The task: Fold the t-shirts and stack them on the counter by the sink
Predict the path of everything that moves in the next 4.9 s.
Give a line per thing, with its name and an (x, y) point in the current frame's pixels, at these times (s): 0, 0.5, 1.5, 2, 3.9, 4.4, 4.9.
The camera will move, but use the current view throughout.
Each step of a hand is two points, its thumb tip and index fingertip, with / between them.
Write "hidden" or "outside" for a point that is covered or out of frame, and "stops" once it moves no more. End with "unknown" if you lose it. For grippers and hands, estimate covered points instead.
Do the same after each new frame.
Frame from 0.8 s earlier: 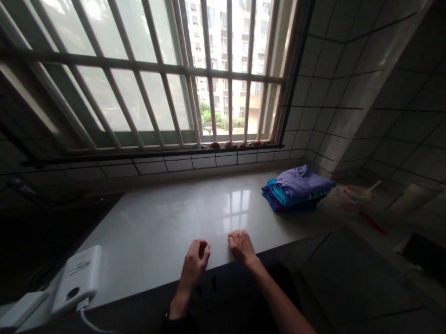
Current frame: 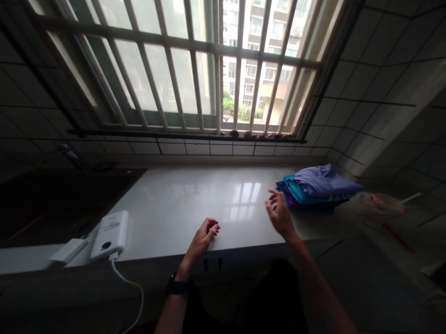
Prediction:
lavender t-shirt: (323, 181) (327, 176) (236, 210) (234, 232) (247, 218) (236, 221) (247, 235)
left hand: (217, 223)/(217, 224) (219, 225)/(219, 226) (223, 229)/(226, 220) (222, 229)/(221, 214) (209, 218)/(208, 211) (226, 235)/(217, 210) (222, 237)/(226, 235)
right hand: (269, 199)/(268, 190) (308, 177)/(308, 172) (238, 233)/(236, 231) (244, 228)/(244, 224) (271, 200)/(263, 197) (248, 232)/(245, 227) (261, 214)/(257, 211)

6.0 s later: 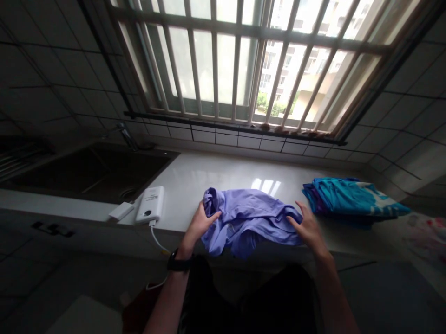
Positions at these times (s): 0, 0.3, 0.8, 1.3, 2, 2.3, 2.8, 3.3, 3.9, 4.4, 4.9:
lavender t-shirt: (249, 218) (254, 227) (243, 248) (248, 215) (247, 218) (250, 216) (247, 213) (250, 214) (249, 212) stops
left hand: (219, 211)/(210, 201) (229, 230)/(239, 225) (240, 206)/(246, 207) (212, 174)/(219, 172) (235, 207)/(232, 196) (235, 202)/(233, 191) (238, 211)/(233, 198) (238, 212)/(233, 199) (238, 212)/(235, 199) (235, 212)/(232, 199) (223, 211)/(220, 203)
right hand: (287, 215)/(292, 201) (255, 235)/(253, 209) (252, 222)/(248, 218) (295, 173)/(291, 173) (297, 200)/(293, 197) (295, 208)/(290, 194) (263, 211)/(263, 201) (275, 210)/(277, 200) (265, 213)/(264, 202) (268, 211)/(268, 202) (268, 212)/(268, 204)

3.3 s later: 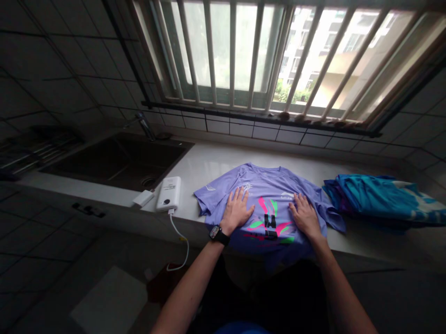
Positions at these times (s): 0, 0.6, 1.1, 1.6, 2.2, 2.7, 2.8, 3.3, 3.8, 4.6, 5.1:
left hand: (253, 205)/(247, 192) (252, 206)/(249, 192) (249, 204)/(246, 191) (238, 204)/(234, 195) (226, 199)/(218, 188) (245, 206)/(241, 193) (246, 206)/(241, 192) (247, 202)/(242, 188) stops
right hand: (291, 205)/(294, 195) (280, 208)/(279, 197) (284, 207)/(284, 197) (284, 207)/(284, 198) (304, 209)/(309, 201) (278, 209)/(278, 197) (277, 208)/(277, 196) (325, 209)/(324, 203) (321, 204)/(321, 207) (323, 180)/(324, 192) (295, 195)/(293, 192)

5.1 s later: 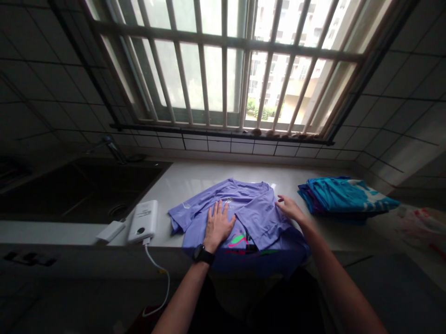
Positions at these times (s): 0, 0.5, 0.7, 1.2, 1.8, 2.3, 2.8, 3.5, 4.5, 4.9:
left hand: (232, 216)/(226, 204) (233, 216)/(226, 204) (232, 216)/(226, 204) (232, 216)/(227, 204) (182, 196)/(180, 199) (243, 211)/(243, 205) (242, 222)/(246, 211) (224, 193)/(220, 191) (206, 232)/(206, 235) (189, 238)/(200, 238)
right hand: (276, 203)/(274, 200) (265, 204)/(265, 193) (258, 208)/(259, 198) (249, 214)/(248, 202) (251, 211)/(247, 204) (253, 210)/(248, 205) (250, 213)/(247, 205) (269, 188)/(273, 184) (291, 234)/(289, 232) (301, 241)/(286, 232)

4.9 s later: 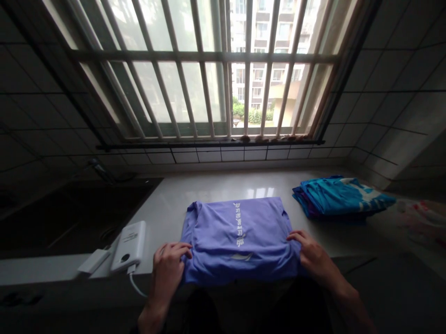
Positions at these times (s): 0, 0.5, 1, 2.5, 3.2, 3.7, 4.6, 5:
lavender t-shirt: (238, 240) (240, 234) (239, 224) (251, 233) (253, 219) (243, 220) (246, 246) (249, 223)
left hand: (180, 258)/(192, 258) (208, 233)/(210, 221) (215, 235)/(205, 224) (200, 281)/(221, 262) (230, 224)/(232, 213) (233, 234)/(224, 223) (203, 274)/(223, 263) (231, 215)/(227, 202)
right hand: (300, 249)/(283, 241) (281, 226)/(277, 218) (264, 228)/(266, 217) (288, 283)/(265, 270) (260, 227)/(256, 216) (265, 224)/(255, 213) (273, 270)/(259, 269) (271, 215)/(269, 205)

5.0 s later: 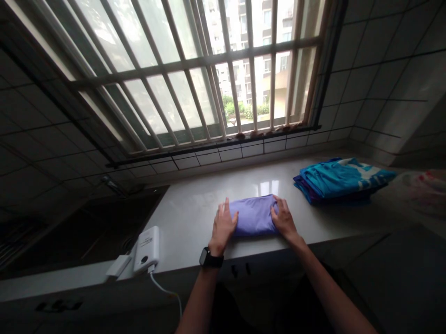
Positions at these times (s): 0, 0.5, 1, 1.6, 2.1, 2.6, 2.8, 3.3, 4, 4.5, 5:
lavender t-shirt: (252, 215) (254, 218) (203, 207) (195, 200) (193, 197) stops
turquoise t-shirt with white print: (344, 177) (344, 177) (344, 177) (344, 177) (344, 177) (342, 175) (344, 172) (296, 157) (257, 215) (259, 224) (249, 216)
left hand: (235, 210)/(229, 199) (243, 224)/(240, 216) (190, 208)/(187, 200) (206, 202)/(206, 198) (229, 218)/(231, 217) (242, 237)/(243, 234) (243, 238)/(243, 234) (242, 237)/(244, 231) (243, 237)/(234, 214) (251, 246)/(245, 221) (250, 243)/(245, 226)
right hand: (273, 205)/(270, 196) (270, 207)/(265, 205) (269, 208)/(267, 205) (269, 208)/(266, 206) (269, 207)/(266, 207) (300, 180)/(303, 172) (316, 174)/(324, 175) (287, 118)/(294, 121) (270, 183)/(263, 171) (256, 233)/(256, 231) (257, 223)/(260, 199)

